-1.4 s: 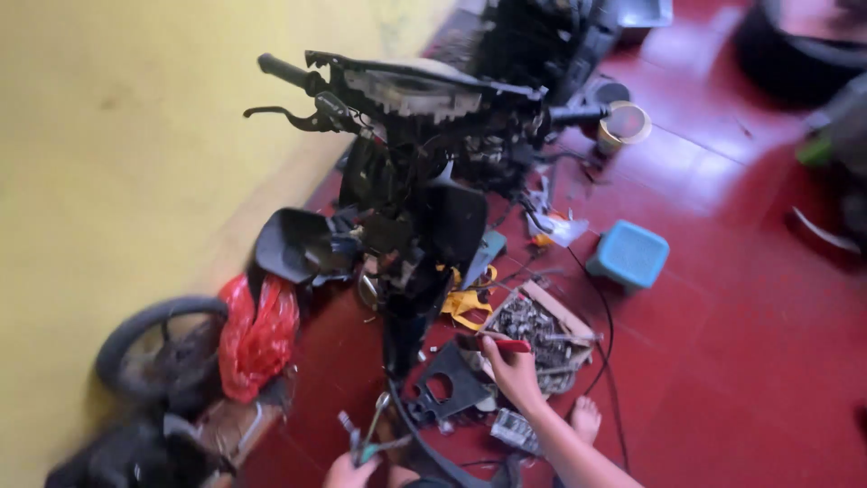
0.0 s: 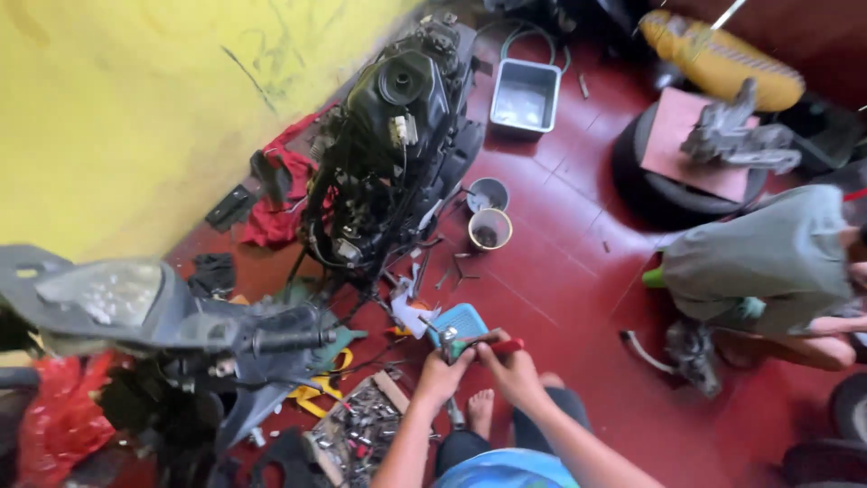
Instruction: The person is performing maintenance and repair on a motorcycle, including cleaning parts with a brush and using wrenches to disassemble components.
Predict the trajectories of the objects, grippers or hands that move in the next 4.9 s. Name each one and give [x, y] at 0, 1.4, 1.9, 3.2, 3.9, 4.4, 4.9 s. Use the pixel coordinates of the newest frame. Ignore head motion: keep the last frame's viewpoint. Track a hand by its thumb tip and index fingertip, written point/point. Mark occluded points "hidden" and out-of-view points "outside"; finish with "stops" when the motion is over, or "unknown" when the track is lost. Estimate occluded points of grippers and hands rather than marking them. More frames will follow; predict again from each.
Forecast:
red-handled brush: [503, 347] hidden [412, 208] [439, 237] [442, 228] [448, 235] [432, 239]
silver combination wrench: [450, 386] hidden [422, 264] [458, 283] [475, 271] stops
green Y-shaped socket wrench: [454, 346] [446, 286] [428, 277] [442, 282] hidden hidden [433, 243]
left hand: [470, 358]/[469, 362] [458, 284]/[456, 281] [442, 276]/[439, 277] [444, 277]/[444, 285] [450, 264]/[450, 260] [451, 257]/[451, 247] [419, 249]/[416, 244]
right hand: [483, 354]/[480, 348] [498, 340]/[498, 335] [436, 251]/[425, 250] [446, 263]/[451, 256] [451, 262]/[451, 256] [458, 259]/[455, 254] [459, 261]/[465, 258]

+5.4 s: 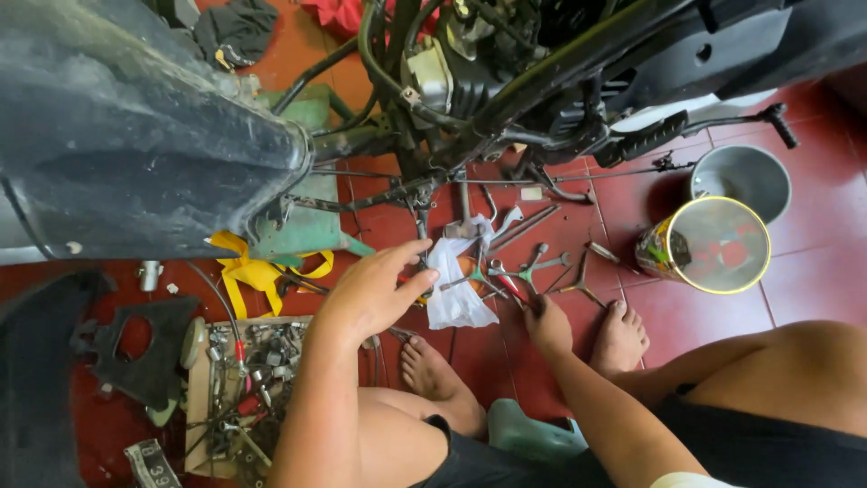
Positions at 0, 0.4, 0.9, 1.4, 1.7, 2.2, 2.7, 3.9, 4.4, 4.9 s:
red-handled brush: [515, 289] [524, 272] [555, 308] stops
silver combination wrench: [509, 285] [509, 285] [506, 292] [497, 313] [528, 304] [513, 317] [492, 291] outside [582, 335] [514, 265]
left hand: [428, 274]/[425, 246] [429, 271]/[424, 241] [426, 280]/[426, 249] [419, 270]/[416, 239] [417, 258]/[417, 231] [488, 314]/[476, 309] [493, 252]/[482, 249] [517, 300]/[514, 296] [519, 310]/[508, 291] [477, 295]/[477, 297]
right hand: [525, 308]/[531, 304] [512, 304]/[525, 290] [506, 331]/[520, 317] [508, 320]/[511, 332] [523, 296]/[530, 291] [556, 296]/[567, 280] [594, 253]/[598, 238] [642, 278]/[629, 246] [593, 290]/[595, 281] [532, 281]/[537, 257]

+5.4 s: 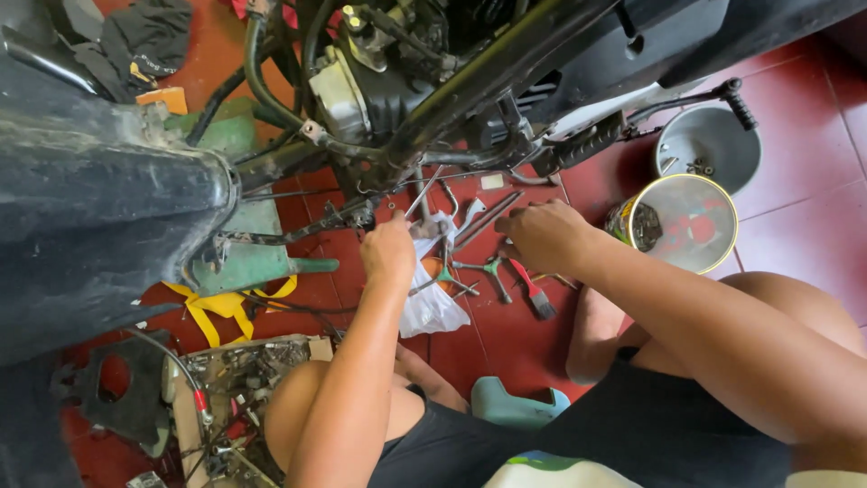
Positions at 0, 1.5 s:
silver combination wrench: [423, 194] [451, 209]
left hand: [404, 224]/[404, 225] [458, 214]/[479, 228]
right hand: [507, 251]/[508, 234] [524, 236]/[515, 222]

